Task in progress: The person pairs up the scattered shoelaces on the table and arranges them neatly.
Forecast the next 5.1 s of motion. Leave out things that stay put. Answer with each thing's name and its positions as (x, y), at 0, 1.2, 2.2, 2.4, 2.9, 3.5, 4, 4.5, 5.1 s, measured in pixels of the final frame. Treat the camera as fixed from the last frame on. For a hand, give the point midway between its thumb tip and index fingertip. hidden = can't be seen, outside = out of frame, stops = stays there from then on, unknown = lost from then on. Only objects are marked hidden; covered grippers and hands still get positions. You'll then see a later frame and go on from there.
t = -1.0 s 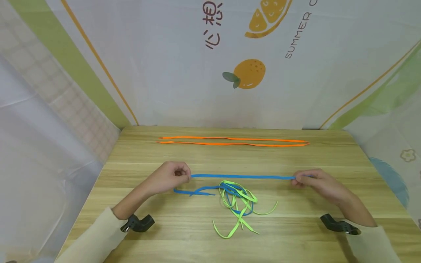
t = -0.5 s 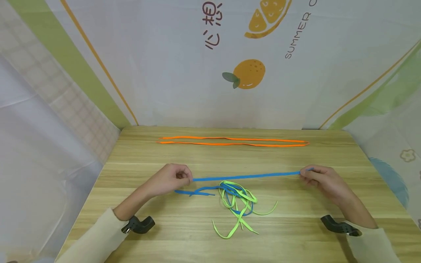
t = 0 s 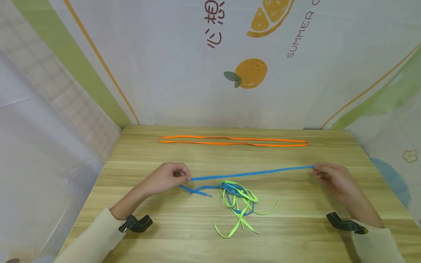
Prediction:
blue shoelace: (237, 175) (245, 169) (241, 160) (241, 157) (239, 151) (237, 149) (236, 148) stops
left hand: (185, 180) (158, 172) (152, 159) (150, 158) (148, 152) (148, 148) stops
right hand: (312, 167) (326, 167) (325, 162) (325, 159) (320, 153) (314, 150) (309, 150) (308, 153) (308, 154)

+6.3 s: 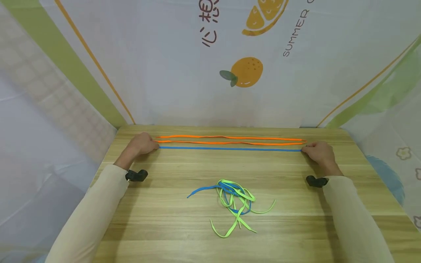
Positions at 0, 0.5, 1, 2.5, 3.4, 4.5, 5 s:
left hand: (148, 148) (151, 148) (151, 147) (156, 145) (187, 179) (189, 185) (191, 164)
right hand: (302, 150) (303, 149) (303, 148) (303, 147) (268, 163) (235, 193) (233, 188)

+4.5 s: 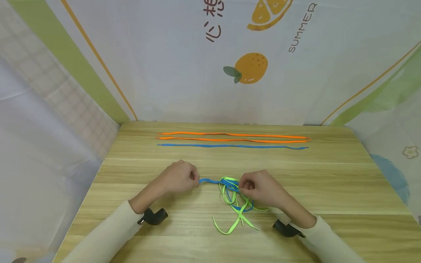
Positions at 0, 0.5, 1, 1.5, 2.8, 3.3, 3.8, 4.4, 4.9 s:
tangled neon green shoelaces: (241, 201) (241, 201) (241, 201) (241, 201) (237, 207) (238, 208) (242, 201) (246, 198) (262, 196)
left hand: (191, 183) (193, 161) (189, 152) (189, 151) (184, 166) (179, 172) (173, 176) (163, 179) (150, 175)
right hand: (239, 191) (236, 186) (234, 182) (228, 189) (230, 194) (237, 198) (246, 191) (275, 182) (298, 181)

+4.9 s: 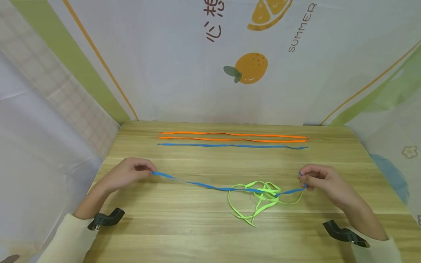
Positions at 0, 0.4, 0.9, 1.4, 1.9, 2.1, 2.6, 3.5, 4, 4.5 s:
blue shoelace: (227, 189) (224, 185) (227, 181) (224, 190) (225, 190) (225, 190) (224, 190) (219, 178) stops
left hand: (150, 174) (138, 173) (130, 174) (136, 171) (147, 167) (150, 168) (151, 169) (140, 167) (136, 164) (131, 162)
right hand: (298, 180) (306, 179) (316, 179) (305, 186) (280, 179) (263, 185) (251, 195) (266, 191) (273, 191) (280, 188)

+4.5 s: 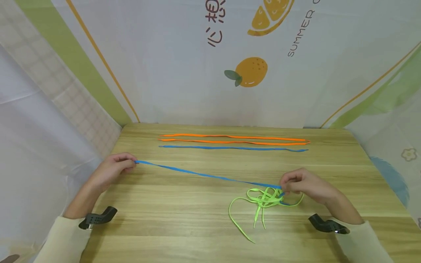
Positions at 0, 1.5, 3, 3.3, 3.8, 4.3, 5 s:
blue shoelace: (220, 178) (222, 169) (231, 160) (232, 159) (233, 157) (233, 155) (233, 153)
left hand: (133, 164) (132, 161) (144, 157) (145, 155) (148, 154) (150, 151) (154, 148)
right hand: (280, 190) (306, 178) (313, 162) (313, 161) (312, 159) (308, 155) (302, 153)

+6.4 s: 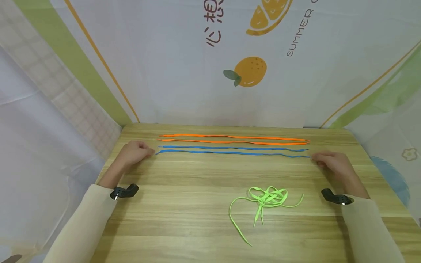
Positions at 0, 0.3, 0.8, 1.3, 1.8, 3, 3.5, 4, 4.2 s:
tangled neon green shoelaces: (267, 197) (267, 197) (267, 197) (267, 197) (255, 194) (260, 201) (247, 200) (249, 202) (250, 202)
left hand: (150, 153) (162, 157) (189, 177) (222, 215) (238, 238) (214, 208) (178, 184) (156, 172) (152, 169)
right hand: (309, 157) (304, 162) (288, 185) (262, 209) (255, 218) (271, 205) (303, 189) (331, 177) (339, 173)

